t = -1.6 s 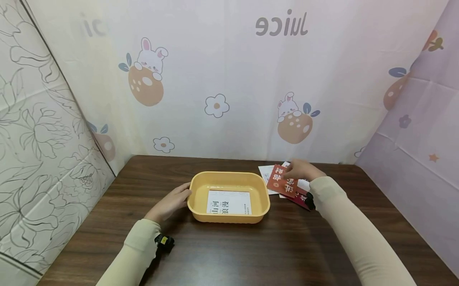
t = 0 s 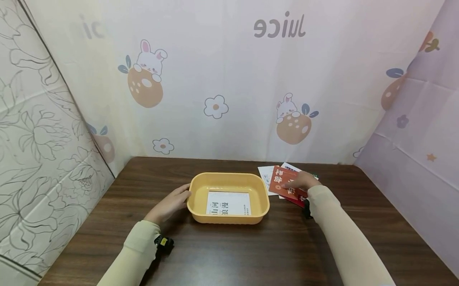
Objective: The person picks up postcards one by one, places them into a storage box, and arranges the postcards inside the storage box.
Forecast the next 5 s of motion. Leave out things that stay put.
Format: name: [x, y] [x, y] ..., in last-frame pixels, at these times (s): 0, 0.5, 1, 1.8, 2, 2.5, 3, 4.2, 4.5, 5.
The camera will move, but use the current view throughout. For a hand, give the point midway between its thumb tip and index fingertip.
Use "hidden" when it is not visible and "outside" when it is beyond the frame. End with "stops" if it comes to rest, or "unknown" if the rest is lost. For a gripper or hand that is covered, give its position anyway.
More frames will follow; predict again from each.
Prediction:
red postcard with large white characters: [284, 182] [286, 180] [292, 177] [293, 173] [292, 173] [291, 170] [283, 168] [255, 173] [249, 175] [243, 178]
right hand: [298, 184] [301, 181] [303, 178] [308, 168] [309, 167] [307, 161] [295, 157] [263, 159] [257, 160] [248, 164]

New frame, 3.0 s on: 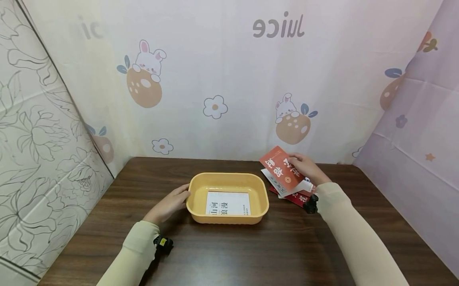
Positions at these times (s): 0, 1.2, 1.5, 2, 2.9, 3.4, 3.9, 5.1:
red postcard with large white characters: [283, 168] [255, 173] [250, 175] [243, 178] [233, 192] [230, 196] [229, 199] [228, 202]
right hand: [295, 157] [262, 159] [256, 160] [247, 164] [235, 180] [234, 185] [233, 188] [232, 190]

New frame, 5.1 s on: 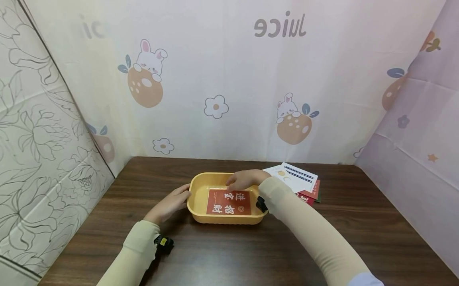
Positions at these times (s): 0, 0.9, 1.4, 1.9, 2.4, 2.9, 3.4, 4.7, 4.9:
right hand: [233, 190] [239, 181] [249, 174] [260, 170] [273, 168] [284, 171] [291, 175] [294, 178] [297, 176]

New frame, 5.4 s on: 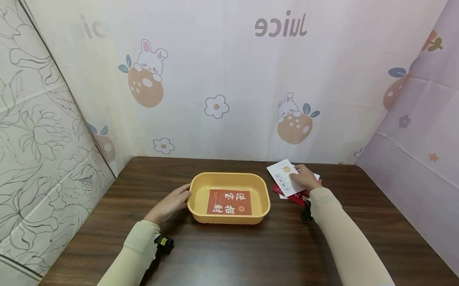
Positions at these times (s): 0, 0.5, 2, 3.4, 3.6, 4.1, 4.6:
white postcard with sun and moon: [286, 178] [288, 177] [277, 168] [248, 175] [245, 177] [237, 185] [236, 191]
right hand: [301, 172] [303, 170] [290, 156] [255, 161] [251, 163] [241, 172] [239, 177]

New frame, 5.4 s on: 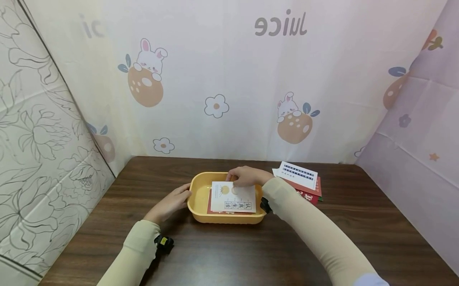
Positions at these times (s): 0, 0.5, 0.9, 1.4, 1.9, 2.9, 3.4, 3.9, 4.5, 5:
right hand: [237, 186] [234, 192] [235, 191] [239, 186] [247, 180] [285, 174] [300, 174] [308, 174] [312, 175] [312, 176]

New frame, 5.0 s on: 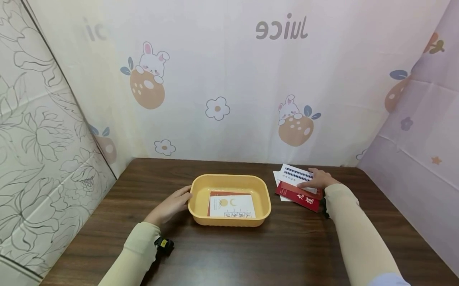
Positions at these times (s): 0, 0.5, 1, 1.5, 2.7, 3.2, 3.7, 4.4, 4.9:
white postcard with blue text stripes: [298, 178] [298, 178] [301, 177] [302, 177] [293, 174] [285, 172] [275, 173] [259, 179] [246, 182]
right hand: [313, 179] [313, 179] [319, 173] [322, 169] [311, 164] [301, 162] [291, 162] [273, 167] [260, 169]

